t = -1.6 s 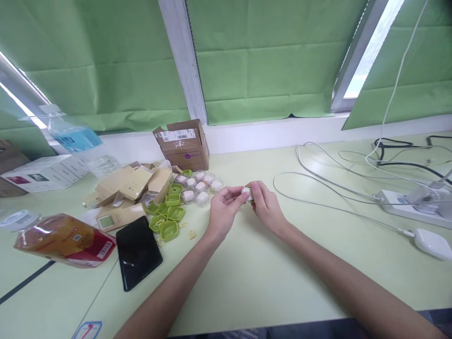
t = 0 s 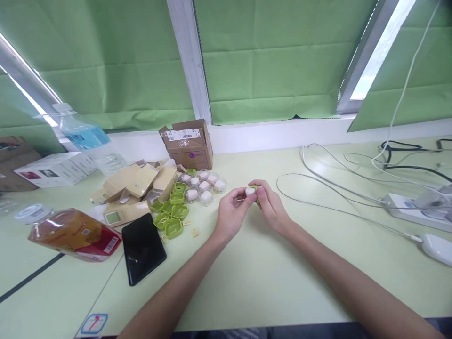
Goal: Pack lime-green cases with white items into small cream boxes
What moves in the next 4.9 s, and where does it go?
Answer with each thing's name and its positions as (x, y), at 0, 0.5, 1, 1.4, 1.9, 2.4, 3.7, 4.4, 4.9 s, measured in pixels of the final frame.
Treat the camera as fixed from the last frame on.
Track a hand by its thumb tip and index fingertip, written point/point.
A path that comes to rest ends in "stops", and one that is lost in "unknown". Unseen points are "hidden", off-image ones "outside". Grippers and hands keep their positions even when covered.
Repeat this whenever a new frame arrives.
lime-green case lid with yellow loop: (255, 191) (258, 190) (254, 191) (254, 195) (254, 191) (252, 192) (246, 197) (259, 203) (259, 207)
white rounded square item: (250, 191) (248, 190) (250, 193) (249, 195) (248, 193) (246, 192) (253, 196) (264, 205) (264, 210)
left hand: (258, 195)/(254, 191) (252, 191)/(246, 185) (257, 194)/(252, 190) (255, 196)/(248, 191) (255, 193)/(249, 191) (252, 194)/(247, 188) (254, 204)/(251, 188) (261, 211)/(263, 204) (258, 213)/(262, 212)
right hand: (259, 188)/(249, 188) (263, 185)/(253, 184) (258, 189)/(249, 189) (257, 189)/(248, 192) (252, 192)/(247, 190) (248, 195)/(247, 189) (252, 202)/(243, 190) (264, 210)/(256, 202) (265, 214)/(258, 205)

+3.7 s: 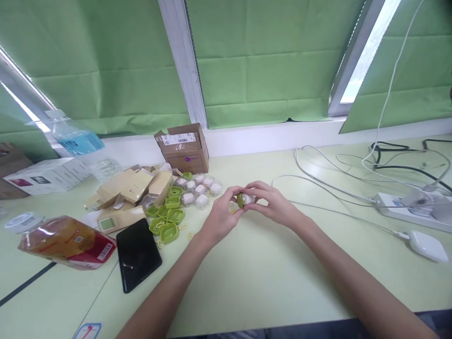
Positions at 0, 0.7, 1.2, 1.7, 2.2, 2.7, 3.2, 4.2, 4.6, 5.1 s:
lime-green case lid with yellow loop: (241, 201) (254, 206) (254, 210) (255, 213) (257, 212) (252, 212) (251, 213) (252, 211) (252, 213) (255, 210)
white rounded square item: (248, 199) (259, 208) (260, 213) (259, 215) (262, 214) (258, 214) stops
left hand: (249, 207)/(246, 191) (256, 214)/(259, 207) (253, 216)/(258, 215) (254, 215)/(260, 215) (254, 217)/(259, 212) (259, 218)/(260, 209) (258, 216)/(260, 209) (261, 222)/(258, 209) (261, 226)/(257, 211) (261, 221)/(260, 208)
right hand: (247, 206)/(238, 194) (259, 213)/(252, 205) (260, 217)/(254, 208) (261, 218)/(254, 214) (263, 216)/(256, 211) (261, 225)/(254, 203) (261, 223)/(253, 202) (263, 220)/(255, 211) (263, 221)/(257, 212) (263, 221)/(256, 201)

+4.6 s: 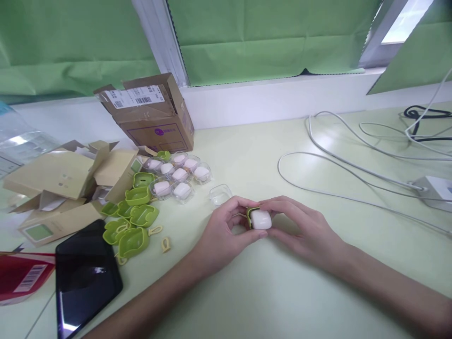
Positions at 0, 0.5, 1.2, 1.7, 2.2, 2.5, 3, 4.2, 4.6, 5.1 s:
lime-green case lid with yellow loop: (252, 214) (257, 210) (251, 220) (256, 224) (257, 213) (261, 217) (261, 217) (264, 213) (267, 214) (269, 208)
white rounded square item: (261, 219) (258, 219) (258, 220) (256, 221) (253, 218) (255, 223) (256, 220) (255, 213) (256, 213) (261, 204)
left hand: (267, 234)/(260, 210) (267, 228)/(264, 206) (268, 230)/(265, 214) (267, 235)/(266, 213) (260, 229)/(262, 211) (262, 232)/(264, 215) (263, 231)/(264, 215) (269, 226)/(260, 197) (270, 229)/(265, 202) (267, 234)/(269, 202)
right hand: (269, 225)/(260, 214) (269, 225)/(261, 198) (268, 230)/(257, 209) (268, 231)/(260, 218) (270, 224)/(254, 207) (267, 230)/(255, 228) (270, 230)/(261, 233) (260, 229)/(251, 206) (262, 225)/(255, 216) (263, 217)/(269, 219)

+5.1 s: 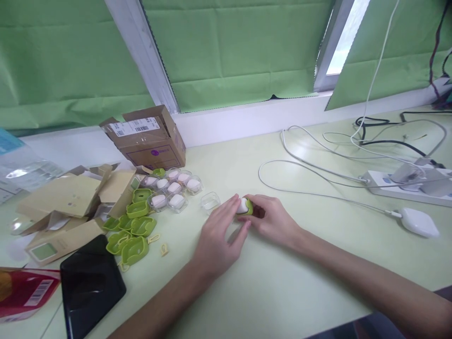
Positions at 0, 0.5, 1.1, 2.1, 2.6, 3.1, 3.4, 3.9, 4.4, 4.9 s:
lime-green case lid with yellow loop: (249, 207) (250, 211) (245, 218) (244, 217) (244, 217) (245, 218) (248, 221) (248, 223) (250, 222) (245, 221)
white rounded square item: (242, 205) (246, 210) (240, 218) (240, 219) (238, 220) (240, 221) (242, 222) (243, 224) (244, 225) (239, 224)
left hand: (248, 228)/(246, 202) (262, 239)/(246, 198) (254, 228)/(248, 196) (251, 226)/(242, 213) (249, 230)/(245, 208) (245, 228)/(246, 209) (246, 231)/(247, 212) (246, 232)/(249, 216) (246, 232)/(247, 214) (247, 233)/(247, 212)
right hand: (246, 216)/(250, 217) (243, 222)/(249, 221) (243, 227)/(245, 226) (244, 230)/(232, 216) (245, 224)/(232, 218) (249, 224)/(233, 219) (252, 224)/(233, 218) (253, 225)/(233, 211) (254, 227)/(235, 208) (252, 235)/(234, 207)

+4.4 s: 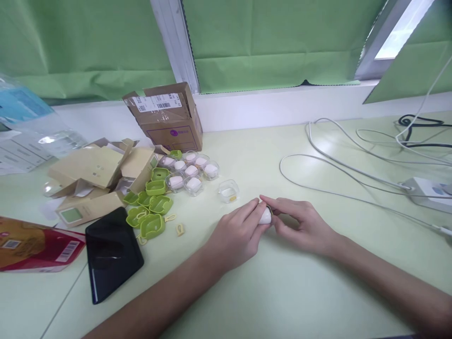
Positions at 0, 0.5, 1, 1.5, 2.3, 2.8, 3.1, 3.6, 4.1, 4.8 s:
white rounded square item: (265, 216) (260, 213) (260, 206) (258, 209) (257, 210) (258, 210) (259, 211) (260, 212) (259, 212) hidden
left hand: (265, 223)/(268, 205) (267, 224)/(269, 202) (267, 219)/(265, 191) (271, 222)/(263, 197) (271, 221)/(262, 202) (273, 222)/(264, 203) (274, 221)/(268, 196) (273, 219)/(271, 201) (272, 217)/(270, 206) (261, 217)/(276, 204)
right hand: (275, 219)/(258, 197) (273, 227)/(258, 195) (269, 218)/(256, 193) (267, 219)/(256, 205) (268, 217)/(256, 201) (268, 219)/(256, 205) (267, 218)/(260, 210) (265, 216)/(265, 218) (266, 217)/(259, 214) (265, 221)/(260, 217)

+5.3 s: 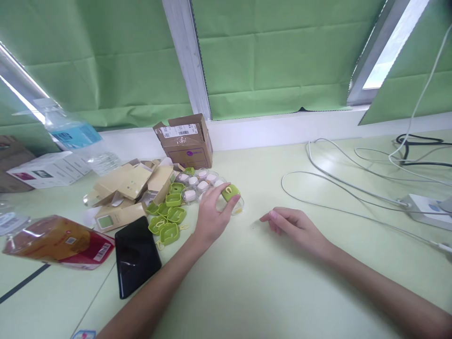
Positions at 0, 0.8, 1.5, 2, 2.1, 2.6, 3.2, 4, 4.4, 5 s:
lime-green case lid with yellow loop: (230, 193) (234, 195) (235, 195) (256, 212) (254, 211) (257, 214) stops
clear plastic case base: (237, 205) (237, 205) (239, 206) (258, 223) stops
left hand: (237, 196)/(232, 186) (236, 198)/(237, 190) (237, 198)/(237, 189) (258, 219)/(260, 206) (257, 218)/(259, 205) (260, 223)/(263, 207) (259, 224)/(262, 207) (263, 232)/(262, 202) (257, 223)/(262, 207) (173, 169)/(161, 156)
right hand: (270, 213)/(277, 234) (269, 214)/(271, 233) (267, 217)/(275, 236) (260, 230)/(260, 220) (260, 231)/(261, 221) (259, 232)/(264, 225) (260, 231)/(262, 223) (259, 231)/(260, 221) (260, 230)/(261, 223) (262, 234)/(256, 203)

